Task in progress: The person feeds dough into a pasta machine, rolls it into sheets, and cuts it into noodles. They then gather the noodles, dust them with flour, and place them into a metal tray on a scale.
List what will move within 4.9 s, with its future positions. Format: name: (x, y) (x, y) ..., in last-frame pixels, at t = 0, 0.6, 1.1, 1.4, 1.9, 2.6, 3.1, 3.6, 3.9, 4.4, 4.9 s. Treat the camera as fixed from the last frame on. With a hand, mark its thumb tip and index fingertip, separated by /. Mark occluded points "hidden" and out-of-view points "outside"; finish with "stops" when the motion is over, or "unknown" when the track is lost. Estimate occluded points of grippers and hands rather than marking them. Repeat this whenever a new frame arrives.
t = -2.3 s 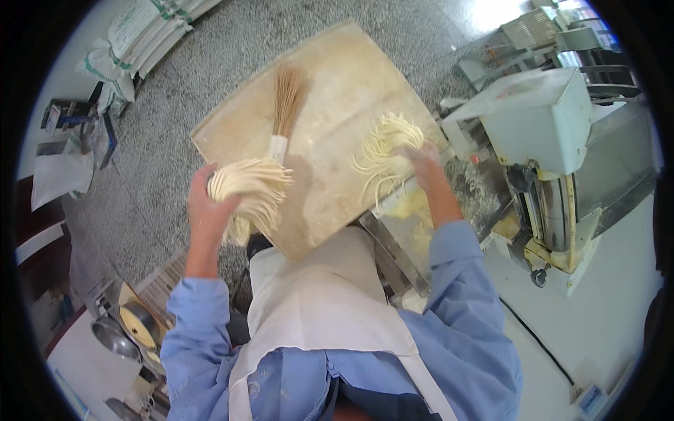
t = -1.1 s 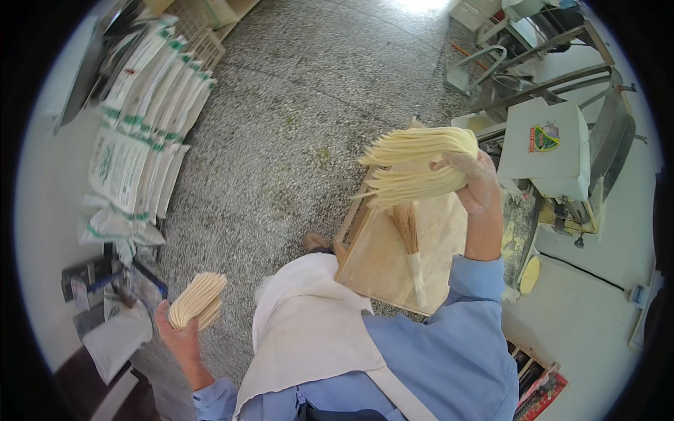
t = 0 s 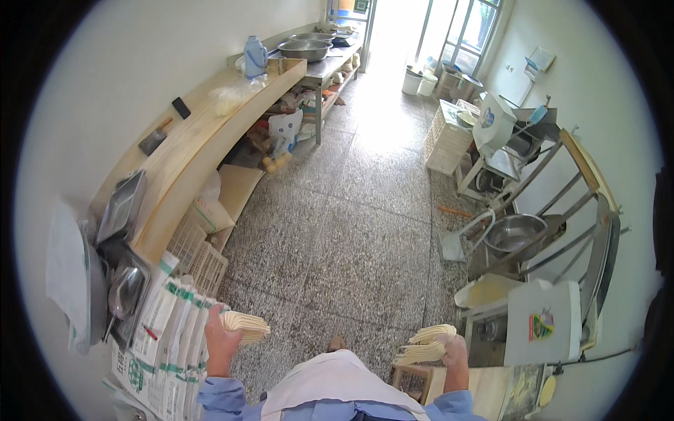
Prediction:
bundle of fresh noodles: (243, 325) (295, 157) (339, 95) (350, 78) (356, 57) (365, 46) (355, 37) (357, 32) (355, 27) (347, 20) (352, 23)
bundle of fresh noodles: (425, 345) (431, 205) (434, 140) (431, 110) (423, 93) (416, 64) (403, 51) (387, 33) (372, 23) (356, 16) (347, 15)
left hand: (236, 327)/(220, 304) (296, 159)/(285, 145) (334, 94)/(329, 84) (346, 76)/(341, 69) (356, 58)/(351, 53) (363, 44)/(357, 41) (356, 37)/(351, 34) (356, 31)/(351, 28) (355, 27)/(350, 24) (348, 20)/(343, 16) (353, 22)/(348, 19)
right hand: (442, 336)/(440, 332) (445, 196)/(444, 196) (441, 137)/(441, 138) (437, 109)/(436, 110) (430, 88)/(431, 91) (420, 63)/(419, 65) (408, 48)/(408, 49) (389, 34)/(389, 35) (374, 24)/(374, 26) (357, 18)/(355, 19) (342, 16)/(340, 17)

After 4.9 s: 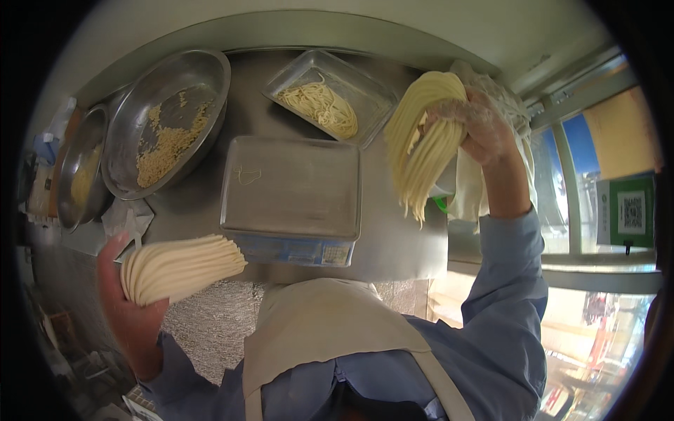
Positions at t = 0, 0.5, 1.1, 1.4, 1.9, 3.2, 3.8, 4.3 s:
bundle of fresh noodles: (181, 268) (167, 309) (172, 297) (172, 300) (180, 288) (115, 324) (112, 272) (178, 224)
bundle of fresh noodles: (423, 137) (366, 57) (349, 86) (349, 100) stops
left hand: (161, 284)/(121, 235) (153, 327)/(108, 301) (153, 327)/(111, 297) (151, 329)/(109, 301) (159, 312)/(114, 285) (126, 327)/(103, 315) (113, 285)/(90, 256) (142, 220)/(127, 165)
right hand: (435, 108)/(426, 97) (372, 32)/(370, 33) (369, 81)/(365, 82) (370, 103)/(369, 108) (375, 101)/(380, 100) (95, 162)/(94, 155) (197, 249)/(193, 242) (298, 278)/(302, 274)

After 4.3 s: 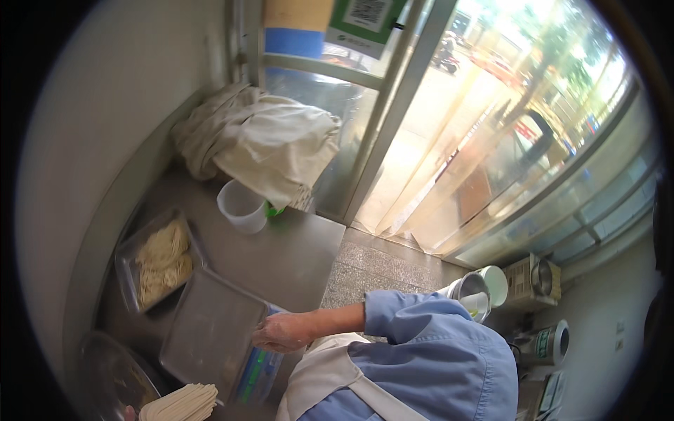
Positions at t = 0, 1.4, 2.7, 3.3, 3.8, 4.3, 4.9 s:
bundle of fresh noodles: (180, 405) (145, 226) outside outside (159, 284) (172, 286) (170, 284)
bundle of fresh noodles: (165, 244) (165, 244) (183, 249) (209, 269) (226, 265) stops
rectangular metal tray: (160, 261) (160, 261) (176, 282) (201, 299) (210, 299) (208, 294) (201, 291)
left hand: outside/(129, 411) (131, 219)/(118, 215) unknown
right hand: (267, 348)/(266, 343) (300, 259)/(299, 257) (237, 236)/(234, 235) (265, 284)/(273, 279) (264, 292)/(272, 287) (259, 294)/(273, 287) (277, 260)/(284, 274)

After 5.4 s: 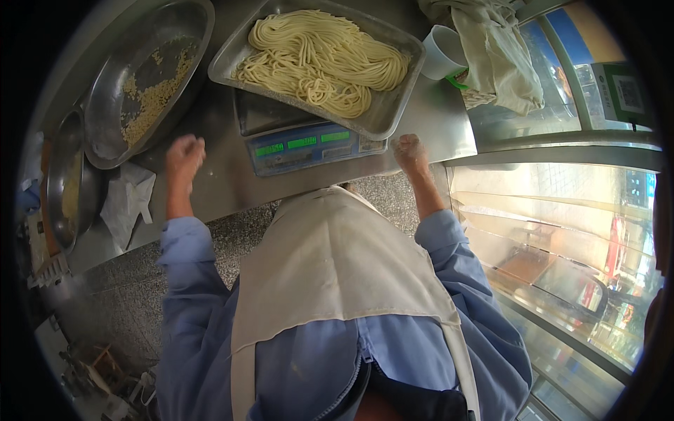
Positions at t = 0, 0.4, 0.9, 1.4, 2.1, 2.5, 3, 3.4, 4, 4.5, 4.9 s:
left hand: (202, 140)/(198, 138) (224, 201)/(227, 209) (218, 205)/(221, 212) (220, 203)/(222, 206) (222, 189)/(219, 188) (223, 194)/(221, 193) (224, 193)/(220, 191) (229, 193)/(225, 193) (219, 203)/(217, 202) (239, 136)/(245, 133) (275, 96)/(271, 88)
right hand: (391, 142)/(402, 140) (377, 143)/(389, 143) (375, 140)/(387, 145) (404, 149)/(406, 155) (418, 132)/(412, 133) (420, 123)/(413, 122) (417, 119)/(409, 121) (406, 107)/(401, 118) (393, 106)/(397, 112) (397, 92)/(395, 94) (399, 97)/(401, 102)

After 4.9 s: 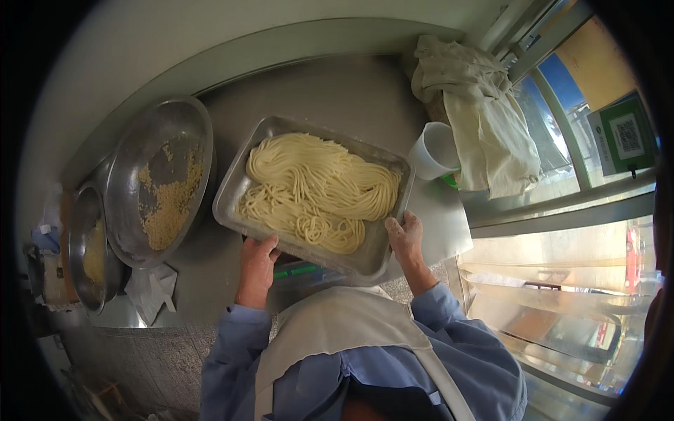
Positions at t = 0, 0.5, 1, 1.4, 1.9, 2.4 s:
bundle of fresh noodles: (294, 161) (297, 113) (293, 118) hidden hidden hidden
bundle of fresh noodles: (368, 191) (364, 123) (344, 121) hidden hidden hidden
rectangular metal tray: (315, 196) (319, 131) (310, 127) (307, 118) stops
left hand: (274, 234)/(271, 222) (286, 155)/(282, 150) (287, 147)/(285, 149) (226, 123)/(248, 136) (265, 144)/(305, 135) (506, 292)/(502, 259)
right hand: (390, 219)/(393, 222) (393, 137)/(397, 143) (369, 131)/(372, 133) (316, 97)/(329, 67) (345, 239)/(399, 173) (506, 343)/(544, 327)

